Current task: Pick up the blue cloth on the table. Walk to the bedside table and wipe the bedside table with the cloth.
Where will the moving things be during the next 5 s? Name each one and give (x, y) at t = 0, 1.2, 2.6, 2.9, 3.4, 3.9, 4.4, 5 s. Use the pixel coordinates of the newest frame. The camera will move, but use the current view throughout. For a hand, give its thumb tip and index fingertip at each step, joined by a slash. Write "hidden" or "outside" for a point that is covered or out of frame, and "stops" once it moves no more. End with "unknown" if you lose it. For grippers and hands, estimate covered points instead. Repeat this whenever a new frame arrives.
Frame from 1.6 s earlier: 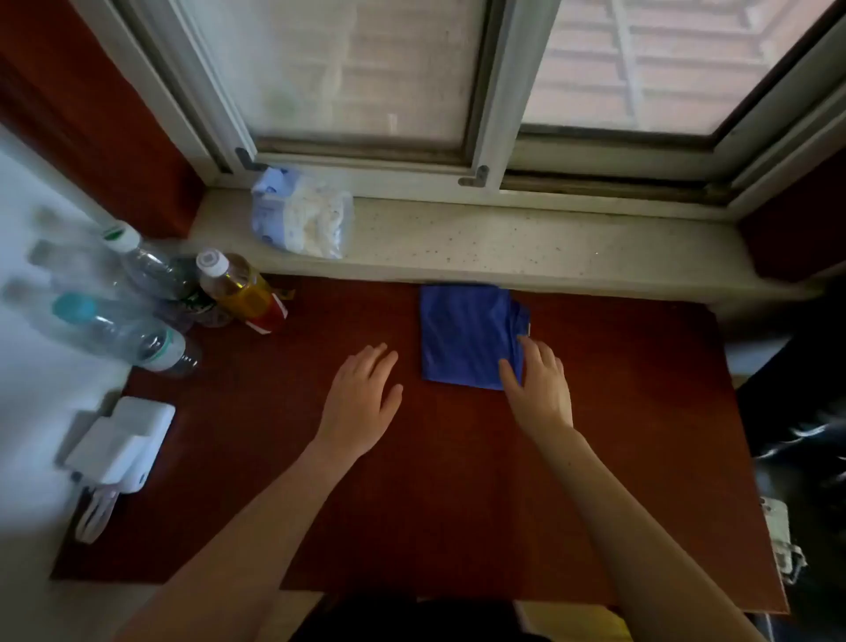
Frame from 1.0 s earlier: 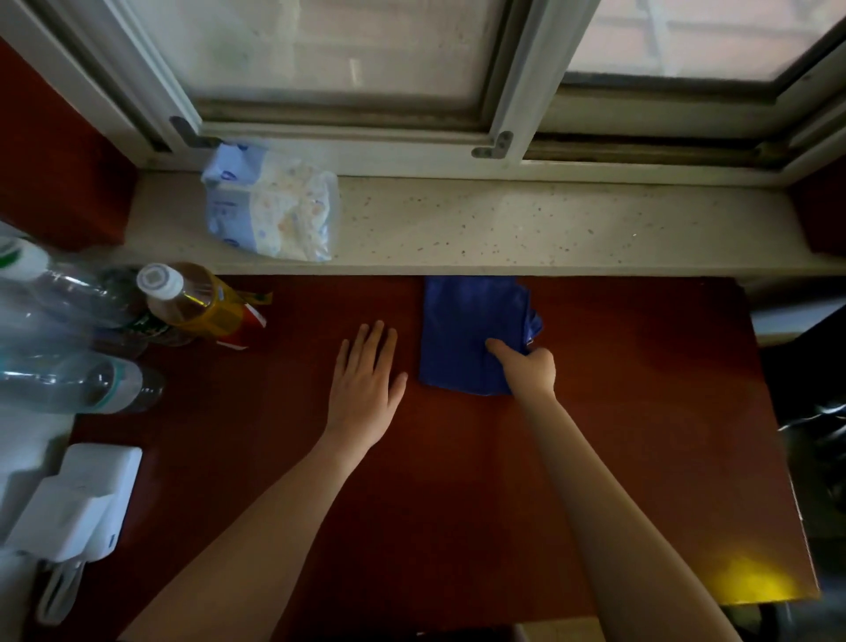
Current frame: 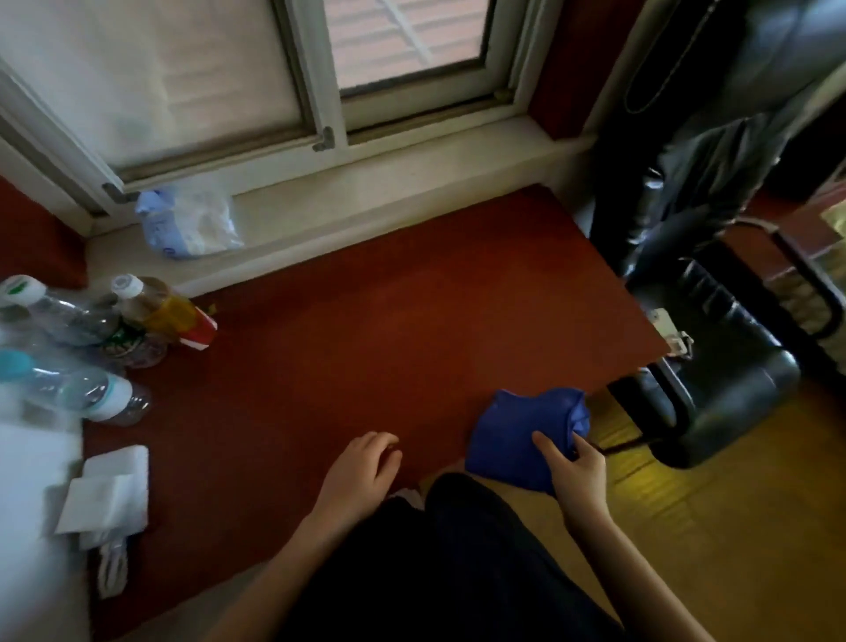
folded blue cloth: (524, 437) outside outside outside outside (813, 215) (809, 218) (775, 209)
left hand: (399, 447)/(400, 436) (836, 484)/(827, 491) outside outside outside (786, 230)/(763, 224) (759, 247)/(737, 241) (757, 249)/(736, 241)
right hand: (537, 433)/(539, 433) outside outside outside outside (819, 217)/(826, 216) (813, 219)/(825, 198) (775, 211)/(777, 200)

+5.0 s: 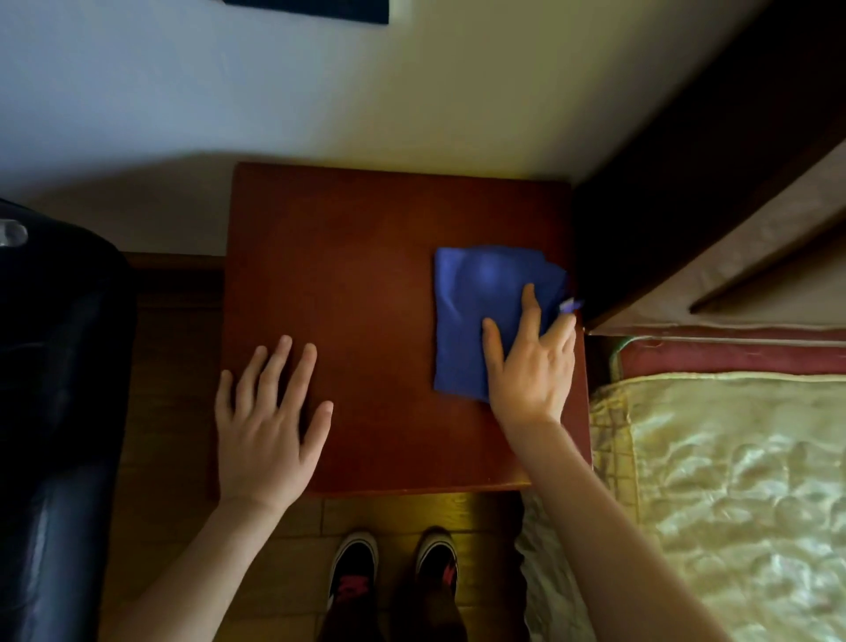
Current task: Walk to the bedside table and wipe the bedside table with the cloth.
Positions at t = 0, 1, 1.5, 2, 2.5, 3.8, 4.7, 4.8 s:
folded blue cloth: (500, 315) (467, 302) (464, 254) (376, 234) (483, 337) (445, 323) (286, 271) (290, 374)
left hand: (325, 402)/(306, 350) (327, 403)/(308, 350) (329, 402)/(310, 348) (327, 404)/(310, 348) (326, 399)/(307, 347) (324, 399)/(307, 347) (222, 415)/(235, 401) (223, 415)/(239, 402)
right hand: (489, 323)/(532, 293) (444, 293)/(475, 252) (440, 253)/(464, 214) (337, 253)/(346, 202) (441, 350)/(454, 294) (398, 331)/(427, 280) (242, 301)/(250, 246) (251, 402)/(254, 342)

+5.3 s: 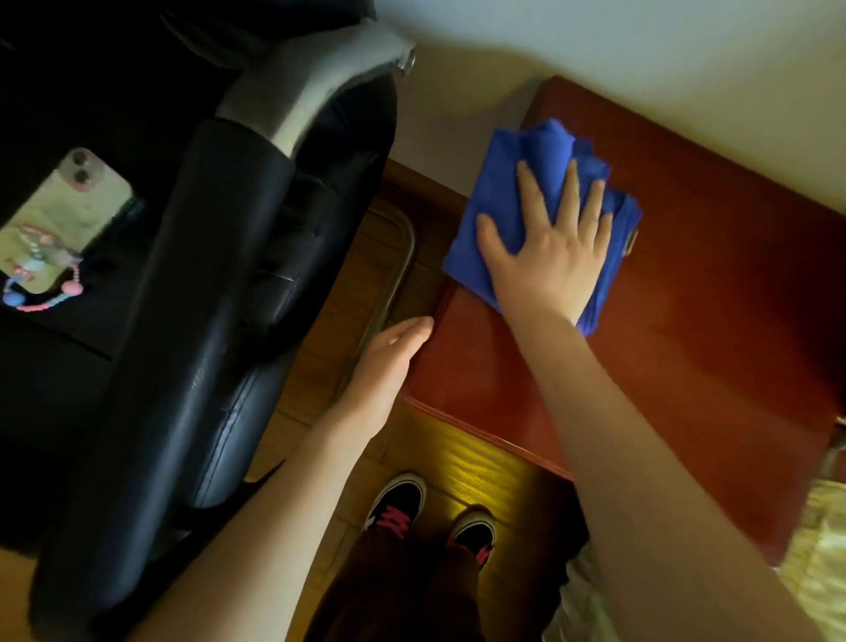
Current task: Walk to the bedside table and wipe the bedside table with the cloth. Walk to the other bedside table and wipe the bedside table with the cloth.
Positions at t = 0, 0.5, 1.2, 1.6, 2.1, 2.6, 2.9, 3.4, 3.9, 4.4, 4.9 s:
folded blue cloth: (543, 225) (536, 250) (515, 369) (514, 363) (721, 490) hidden hidden hidden hidden hidden hidden
left hand: (431, 321)/(437, 317) (430, 323)/(439, 318) (426, 331)/(429, 319) (421, 337)/(425, 321) (428, 377)/(442, 345) unknown
right hand: (486, 222)/(525, 177) (482, 240)/(522, 197) (547, 386)/(620, 345) (526, 397)/(564, 408) (754, 478)/(749, 475) unknown

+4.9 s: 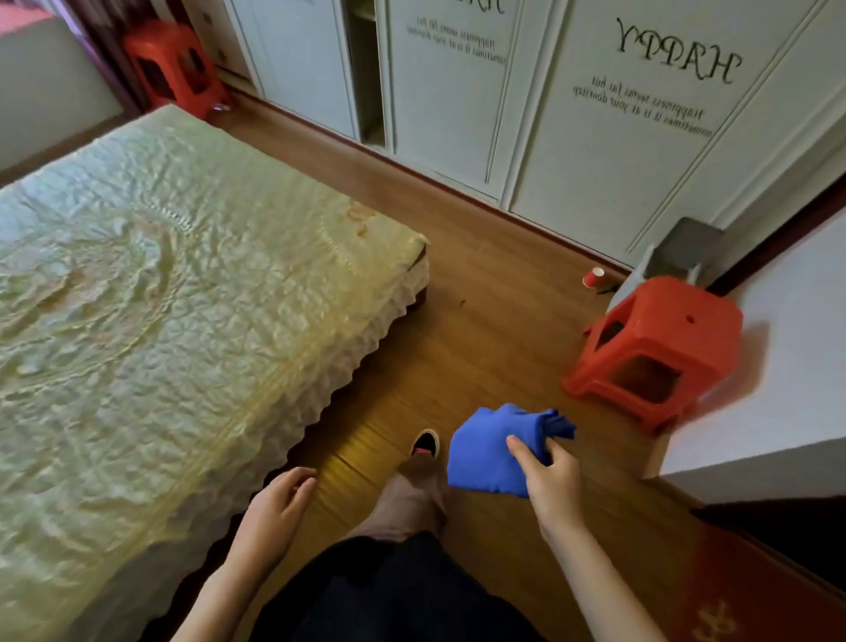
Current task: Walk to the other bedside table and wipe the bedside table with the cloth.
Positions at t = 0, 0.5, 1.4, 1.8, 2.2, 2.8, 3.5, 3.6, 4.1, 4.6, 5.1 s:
folded blue cloth: (500, 449) (571, 261) (481, 79) (453, 46) (393, 23) (291, 1) outside outside outside outside outside
left hand: (315, 482)/(323, 477) (428, 216)/(433, 222) (412, 124)/(417, 124) (373, 70)/(377, 78) (340, 59)/(344, 55) (247, 39)/(252, 34) outside outside outside outside outside
right hand: (510, 440)/(512, 435) (580, 253)/(584, 253) (481, 75)/(482, 71) (452, 38)/(455, 41) (392, 18)/(392, 18) outside outside outside outside outside outside

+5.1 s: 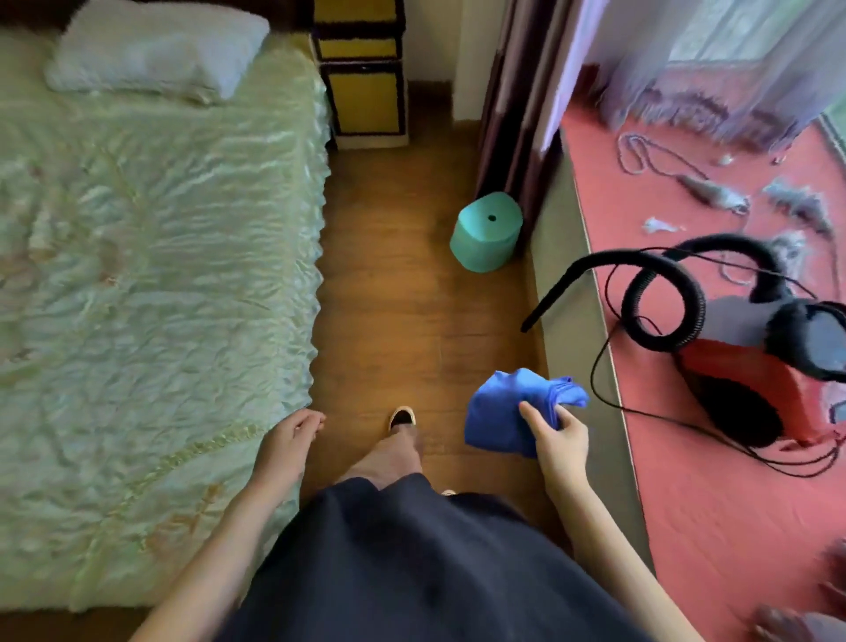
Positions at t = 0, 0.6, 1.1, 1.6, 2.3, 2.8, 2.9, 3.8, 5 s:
folded blue cloth: (516, 412) (517, 192) (449, 49) outside outside outside outside (380, 10) outside
left hand: (314, 417)/(329, 420) (357, 182)/(368, 189) (317, 83)/(326, 91) (304, 6)/(311, 4) outside (318, 12)/(309, 16) (317, 7)/(308, 9) (305, 10)/(305, 15) (305, 11)/(304, 14)
right hand: (525, 406)/(526, 417) (525, 188)/(527, 190) (453, 45)/(457, 49) outside outside outside outside (366, 19)/(370, 10) outside

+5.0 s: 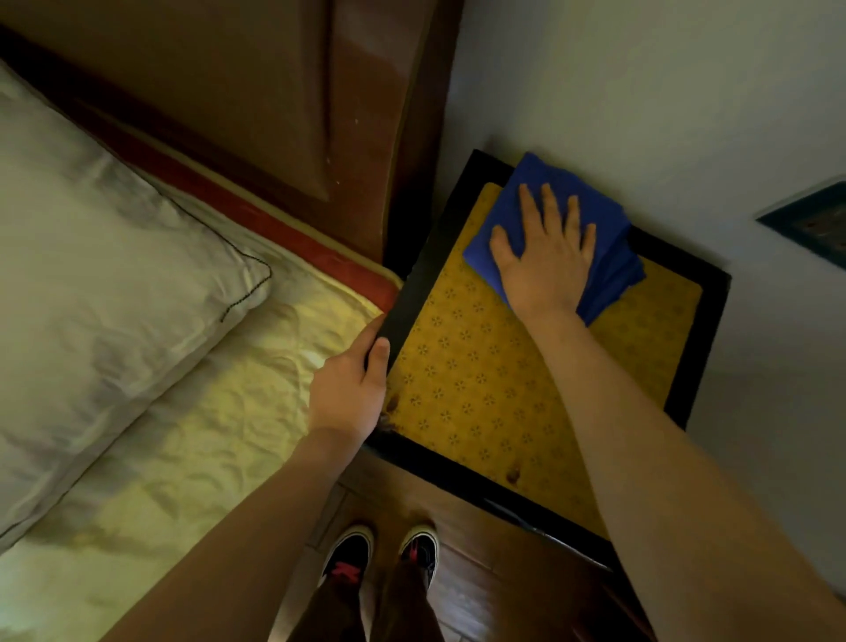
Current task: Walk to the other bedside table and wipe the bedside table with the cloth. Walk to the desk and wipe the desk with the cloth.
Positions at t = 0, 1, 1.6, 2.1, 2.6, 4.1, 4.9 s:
folded blue cloth: (553, 241) (460, 350) (450, 412) (444, 415) hidden hidden hidden
left hand: (378, 336)/(383, 312) (362, 328)/(384, 318) (363, 381)/(371, 351) (363, 413)/(369, 381) unknown
right hand: (498, 233)/(527, 196) (406, 350)/(427, 303) (455, 423)/(500, 383) (458, 440)/(473, 453) unknown

